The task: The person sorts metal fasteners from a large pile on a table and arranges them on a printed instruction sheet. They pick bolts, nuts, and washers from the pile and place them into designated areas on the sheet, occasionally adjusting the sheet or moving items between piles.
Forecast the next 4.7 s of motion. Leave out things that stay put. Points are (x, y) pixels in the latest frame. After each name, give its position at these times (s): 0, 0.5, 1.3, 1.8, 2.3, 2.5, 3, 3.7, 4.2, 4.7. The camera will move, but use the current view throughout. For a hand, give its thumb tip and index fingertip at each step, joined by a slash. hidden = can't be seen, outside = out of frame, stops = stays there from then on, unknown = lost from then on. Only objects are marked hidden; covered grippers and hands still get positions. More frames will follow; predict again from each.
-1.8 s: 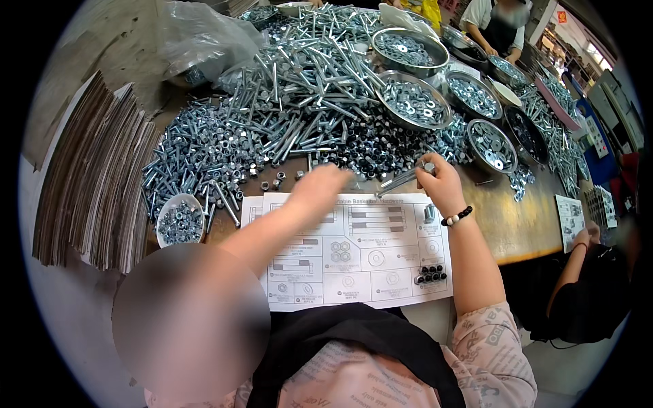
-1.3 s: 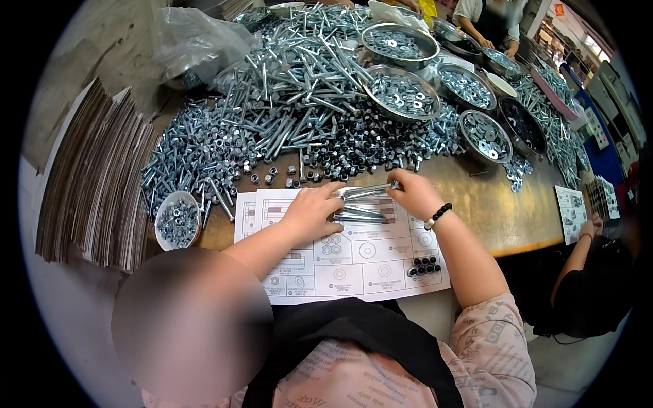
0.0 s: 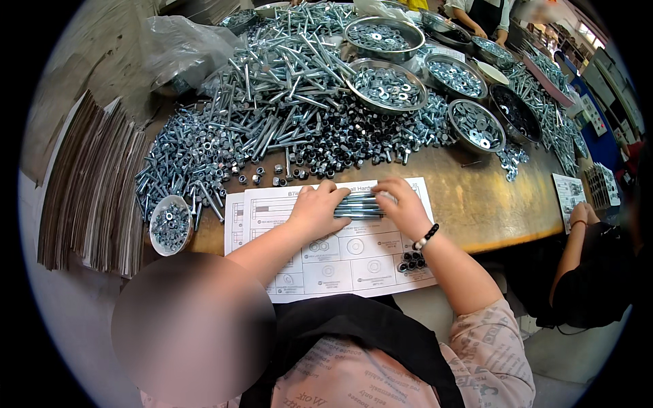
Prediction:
medium steel bolt: hidden hidden hidden hidden hidden (165, 129) (259, 230) (274, 255) stops
medium steel bolt: hidden hidden hidden hidden hidden hidden (282, 246) (276, 259) (271, 260) (271, 260)
left hand: (345, 223)/(346, 193) (357, 223)/(354, 194) (190, 162)/(184, 143) (168, 145)/(174, 132) (172, 139)/(172, 139) (173, 128)/(168, 122) (257, 238)/(260, 231) (269, 264)/(270, 250) (182, 232)/(183, 222) (202, 236)/(201, 227)
right hand: (378, 195)/(375, 188) (406, 176)/(386, 170) (381, 177)/(371, 173) (373, 184)/(364, 181) (376, 186)/(367, 184) (350, 189)/(343, 185) (297, 251)/(299, 241) (302, 261)/(298, 251) (330, 250)/(324, 236) (338, 245)/(335, 231)

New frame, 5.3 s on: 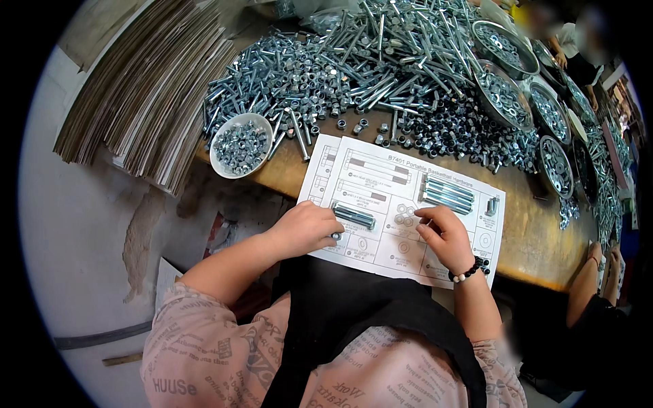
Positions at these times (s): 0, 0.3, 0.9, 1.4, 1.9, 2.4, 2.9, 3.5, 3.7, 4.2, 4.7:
pair of large lock nuts: hidden hidden (348, 130) (351, 129) (354, 128) (405, 207) stops
pair of large lock nuts: hidden hidden hidden (368, 124) (398, 156) (406, 221) stops
small stack of flat washers: hidden hidden hidden hidden hidden hidden hidden hidden hidden (506, 103) (475, 130)
left hand: (331, 246)/(339, 230) (329, 193)/(332, 174) (342, 134)/(350, 123) (343, 133)/(354, 127) (353, 133)/(357, 124) (397, 209)/(406, 201) (395, 232)/(408, 205) (381, 215)/(386, 191) (376, 213)/(382, 191) (373, 211)/(377, 192) (428, 166)/(442, 133)
right hand: (418, 230)/(418, 215) (417, 203)/(417, 192) (379, 131)/(379, 126) (371, 132)/(367, 124) (394, 165)/(392, 153) (413, 233)/(417, 221) (416, 226)/(423, 216) (508, 116)/(510, 100) (502, 118)/(501, 97) (508, 105)/(506, 99) (478, 131)/(471, 123)

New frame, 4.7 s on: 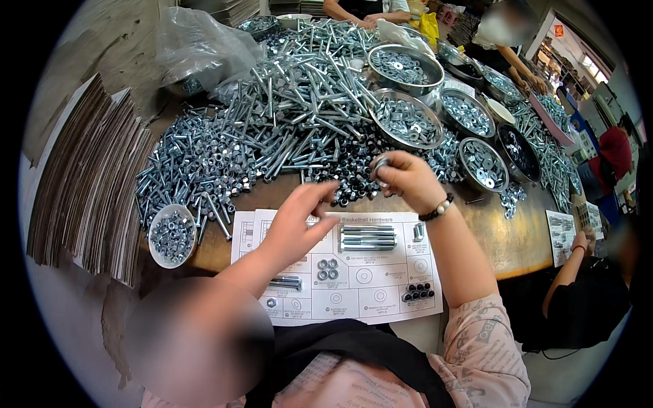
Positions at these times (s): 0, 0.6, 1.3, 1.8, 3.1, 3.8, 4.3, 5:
printed hardware sheet: (347, 267) (347, 267) (347, 267) (347, 267) (347, 267) (347, 267) (346, 267) (418, 265)
bunch of long bolts: (367, 245) (367, 245) (367, 245) (367, 245) (367, 245) (367, 245) (367, 245) (448, 243)
bunch of long bolts: (367, 233) (367, 233) (367, 233) (367, 233) (367, 233) (367, 233) (367, 233) (449, 232)
medium steel bolt: (286, 279) (286, 279) (286, 279) (286, 279) (286, 279) (286, 279) (286, 279) (382, 276)
medium steel bolt: (285, 286) (285, 286) (285, 286) (285, 286) (285, 286) (285, 286) (285, 286) (381, 281)
small hex nut: (271, 303) (271, 303) (271, 303) (271, 303) (271, 303) (271, 303) (271, 303) (372, 300)
pair of large lock nuts: (328, 264) (328, 264) (328, 264) (328, 264) (328, 264) (328, 264) (328, 264) (422, 260)
pair of large lock nuts: (328, 275) (328, 275) (328, 275) (328, 275) (328, 275) (328, 275) (328, 275) (423, 269)
small stack of flat washers: (381, 166) (353, 240) hidden hidden (376, 293) (380, 294) (380, 294) (458, 287)
large flat washer: hidden hidden hidden (486, 178) (416, 262) (419, 260) (422, 263) (483, 260)
left hand: (333, 222)/(337, 187) (345, 249)/(358, 238) (378, 294)/(379, 287) (374, 300)/(381, 293) (367, 304)/(382, 286) (301, 281)/(305, 262) (249, 259)/(251, 243) (343, 266)/(350, 246)
right hand: (378, 170)/(371, 163) (364, 241)/(345, 223) (445, 246)/(439, 228) (487, 182)/(488, 177) (428, 270)/(427, 262) (417, 270)/(420, 255) (443, 296)/(443, 288) (494, 293)/(490, 286)

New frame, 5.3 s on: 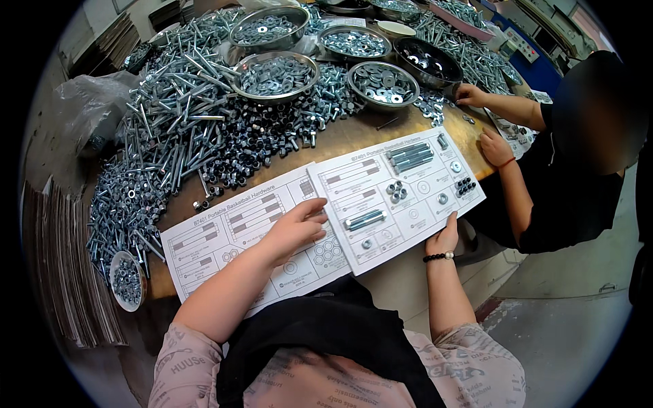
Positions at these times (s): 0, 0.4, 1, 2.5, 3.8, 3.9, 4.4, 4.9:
printed hardware sheet: (398, 197) (420, 186) (422, 181) stops
bunch of long bolts: (412, 162) (434, 155) stops
bunch of long bolts: (409, 152) (431, 144) stops
medium steel bolt: (364, 216) (392, 201) (398, 193) stops
medium steel bolt: (366, 222) (394, 207) (399, 199) stops
small hex nut: (366, 244) (394, 226) (399, 219) stops
pair of large lock nuts: (395, 187) (419, 176) stops
pair of large lock nuts: (399, 196) (422, 184) stops
small stack of flat washers: (443, 199) (461, 190) hidden hidden hidden hidden (443, 194) (443, 194)
large flat washer: (456, 166) (471, 162) hidden hidden (470, 161) stops
handful of small washers: hidden hidden hidden (430, 111) (285, 207) (282, 209) (261, 237) (259, 258)
thin metal rod: (388, 123) (388, 123) (388, 123) (388, 123) hidden hidden (286, 216) (274, 233)
left hand: (319, 226)/(323, 203) (350, 217)/(353, 188) (302, 206)/(310, 191) (303, 212)/(312, 200) (278, 213)/(290, 189) (277, 216)/(289, 190) (251, 230)/(267, 211) (248, 246)/(269, 226)
right hand: (454, 210)/(446, 202) (469, 202)/(459, 190) (473, 157)/(470, 152) (430, 112)/(429, 104) (381, 125)/(380, 123) (378, 125)/(377, 123) (312, 212)/(309, 202) (297, 223)/(293, 216)

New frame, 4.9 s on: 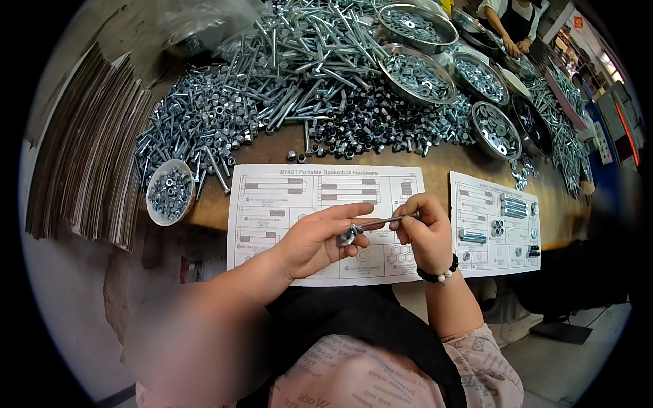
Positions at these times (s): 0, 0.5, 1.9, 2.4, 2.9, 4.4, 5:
handful of small washers: (348, 236) (350, 235) (363, 206) (369, 205) (388, 205) (323, 243) (287, 257)
thin metal rod: (386, 220) (379, 225) (390, 216) (387, 215) (399, 209) (323, 244) (274, 261)
left hand: (347, 221)/(369, 210) (350, 218)/(366, 212) (350, 200)/(358, 196) (348, 198)/(355, 195) (366, 204)/(370, 199) (319, 259)/(331, 219) (256, 266)/(253, 238)
right hand: (403, 220)/(403, 212) (391, 224)/(390, 218) (403, 220)/(405, 214) (406, 221)/(407, 213) (414, 220)/(416, 214) (343, 241)/(341, 231) (297, 259)/(300, 255)

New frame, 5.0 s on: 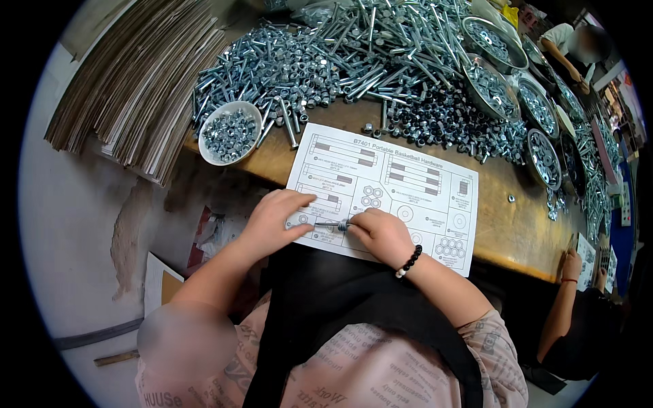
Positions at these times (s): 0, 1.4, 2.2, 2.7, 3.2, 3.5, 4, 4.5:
printed hardware sheet: (380, 199) (395, 203) stops
thin metal rod: (332, 225) (406, 216) hidden hidden hidden hidden hidden hidden
bunch of long bolts: hidden hidden hidden hidden hidden (380, 96) (387, 101) (403, 126)
left hand: (308, 227)/(313, 198) (304, 226)/(305, 207) (328, 236)/(334, 202) (346, 242)/(355, 223) (352, 179)/(355, 153) (363, 91)/(360, 80) (369, 88)/(367, 83) (400, 129)/(399, 118)
right hand: (352, 229)/(353, 226) (425, 221)/(425, 217) (541, 170)/(549, 166) (481, 184)/(486, 175) (465, 164)/(467, 157) (438, 110)/(431, 97) (435, 87)/(431, 82) (427, 92)/(426, 88)

